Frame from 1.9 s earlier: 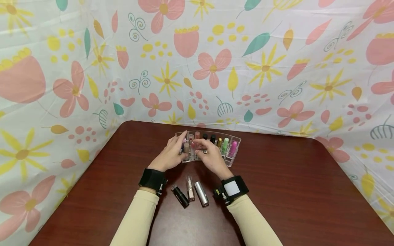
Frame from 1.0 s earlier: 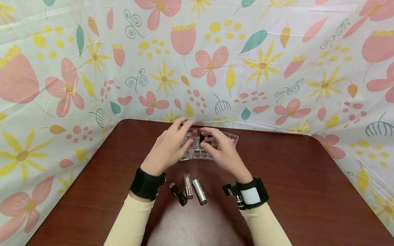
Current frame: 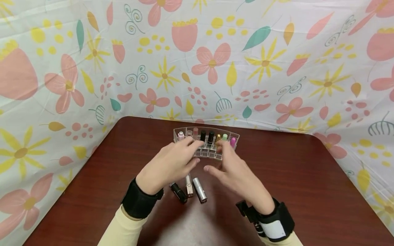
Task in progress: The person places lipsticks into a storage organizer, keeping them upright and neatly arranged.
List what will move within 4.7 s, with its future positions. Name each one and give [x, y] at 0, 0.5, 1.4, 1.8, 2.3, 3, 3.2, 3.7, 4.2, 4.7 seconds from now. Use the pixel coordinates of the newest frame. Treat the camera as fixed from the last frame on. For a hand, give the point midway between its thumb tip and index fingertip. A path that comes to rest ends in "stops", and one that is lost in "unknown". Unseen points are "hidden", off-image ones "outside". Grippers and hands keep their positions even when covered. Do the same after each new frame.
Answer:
silver lipstick tube: [199, 190] [199, 190] [201, 186] [208, 168] [221, 154] [221, 152] [222, 152] [221, 150] stops
left hand: [207, 153] [205, 176] [202, 181] [206, 166] [215, 153] stops
right hand: [215, 155] [202, 181] [207, 185] [216, 171] [230, 156] [236, 155] [237, 155] [240, 153] [239, 152] [239, 150]

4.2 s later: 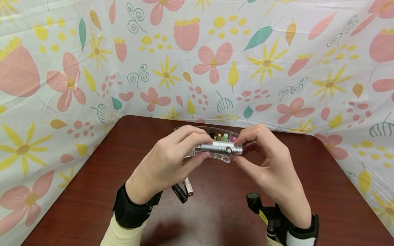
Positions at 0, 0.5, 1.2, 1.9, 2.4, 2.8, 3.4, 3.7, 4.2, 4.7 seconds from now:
silver lipstick tube: [222, 148] [222, 147] [212, 142] [204, 146] [201, 148] [204, 147] [205, 148] [205, 149] [209, 143] [203, 142]
left hand: [218, 149] [217, 150] [222, 142] [206, 143] [208, 141] [217, 147] [217, 146] [217, 146] [204, 138] [192, 140]
right hand: [240, 151] [240, 149] [224, 131] [212, 144] [209, 144] [212, 141] [213, 139] [212, 139] [219, 137] [213, 139]

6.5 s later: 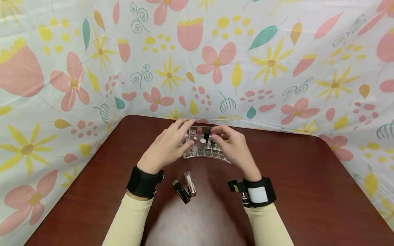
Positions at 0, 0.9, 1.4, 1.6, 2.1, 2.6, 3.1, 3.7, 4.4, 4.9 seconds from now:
shiny rose-gold lipstick tube: [190, 184] [190, 184] [190, 184] [189, 180] [187, 179] [200, 147] [215, 142] [217, 146] stops
left hand: [200, 132] [201, 153] [198, 170] [196, 172] [195, 172] [206, 142] [222, 142] [225, 145] stops
right hand: [217, 133] [216, 145] [198, 178] [196, 184] [197, 184] [205, 155] [218, 144] [226, 135] [221, 140] [222, 138]

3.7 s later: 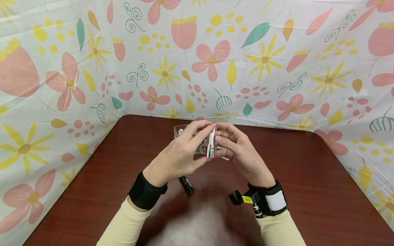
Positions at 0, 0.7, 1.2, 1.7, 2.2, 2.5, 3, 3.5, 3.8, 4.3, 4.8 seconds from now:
left hand: [219, 141] [220, 144] [220, 143] [220, 144] [220, 144] [220, 145] [220, 145] [220, 145] [220, 145] [219, 145] [199, 140]

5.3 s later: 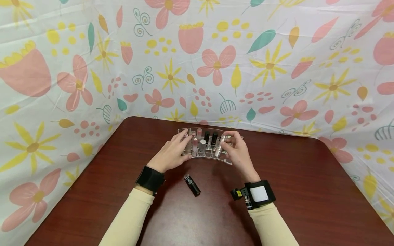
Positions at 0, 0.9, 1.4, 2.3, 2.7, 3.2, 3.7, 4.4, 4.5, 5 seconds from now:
shiny rose-gold lipstick tube: [220, 146] [212, 144] stops
left hand: [198, 146] [196, 144] [196, 144] [196, 145] [196, 145] [196, 145] [197, 145] [195, 141] [194, 137] [199, 156]
right hand: [228, 138] [218, 140] [217, 142] [216, 143] [215, 143] [215, 143] [216, 142] [224, 133] [226, 131] [209, 159]

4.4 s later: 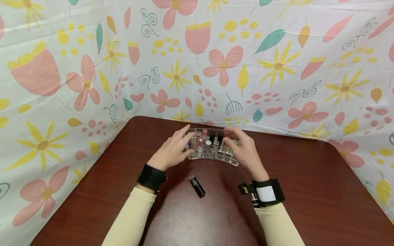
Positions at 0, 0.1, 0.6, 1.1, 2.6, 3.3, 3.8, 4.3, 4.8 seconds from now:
black lipstick with white pattern: [196, 186] [196, 186] [196, 186] [196, 183] [211, 149] [217, 147] [218, 145] [222, 151] [219, 150]
left hand: [200, 141] [200, 138] [205, 157] [202, 174] [214, 142] [224, 143] [226, 143] [234, 150] [233, 147]
right hand: [230, 134] [232, 132] [214, 160] [203, 185] [217, 153] [225, 139] [225, 140] [229, 136] [225, 141]

